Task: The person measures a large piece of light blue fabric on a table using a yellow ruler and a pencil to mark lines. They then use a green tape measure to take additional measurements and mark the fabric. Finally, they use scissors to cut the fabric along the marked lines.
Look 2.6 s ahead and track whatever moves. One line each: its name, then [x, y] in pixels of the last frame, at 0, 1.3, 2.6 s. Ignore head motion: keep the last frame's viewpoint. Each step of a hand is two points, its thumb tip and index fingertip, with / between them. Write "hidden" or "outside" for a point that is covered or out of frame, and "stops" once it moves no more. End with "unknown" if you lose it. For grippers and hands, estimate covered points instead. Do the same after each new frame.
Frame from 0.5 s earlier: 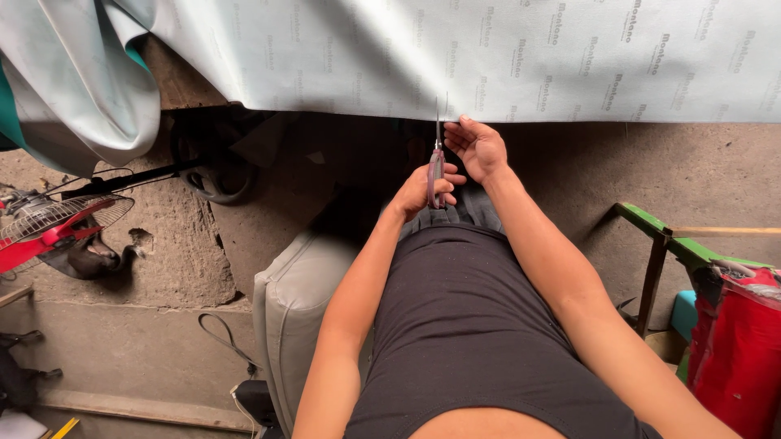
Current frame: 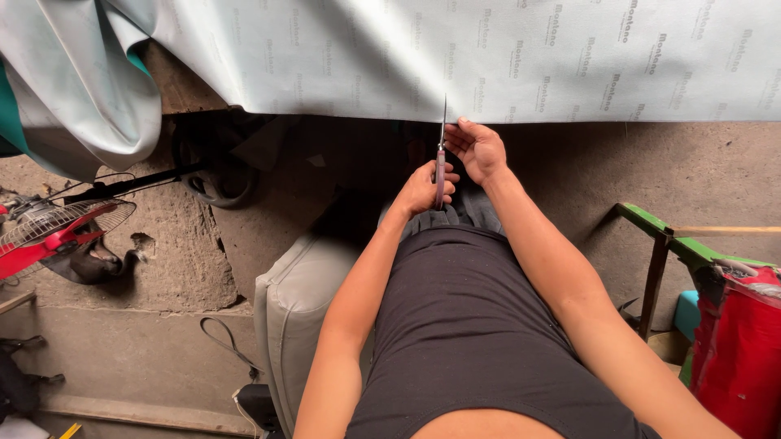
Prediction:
scissors: [441, 156] [443, 143] [444, 100]
large light blue fabric: [427, 55] [426, 43] [429, 27]
left hand: [455, 191]/[454, 170] [458, 173]/[456, 159] [464, 137]/[455, 135]
right hand: [461, 117]/[454, 124] [457, 115]/[462, 130] [457, 122]/[465, 137]

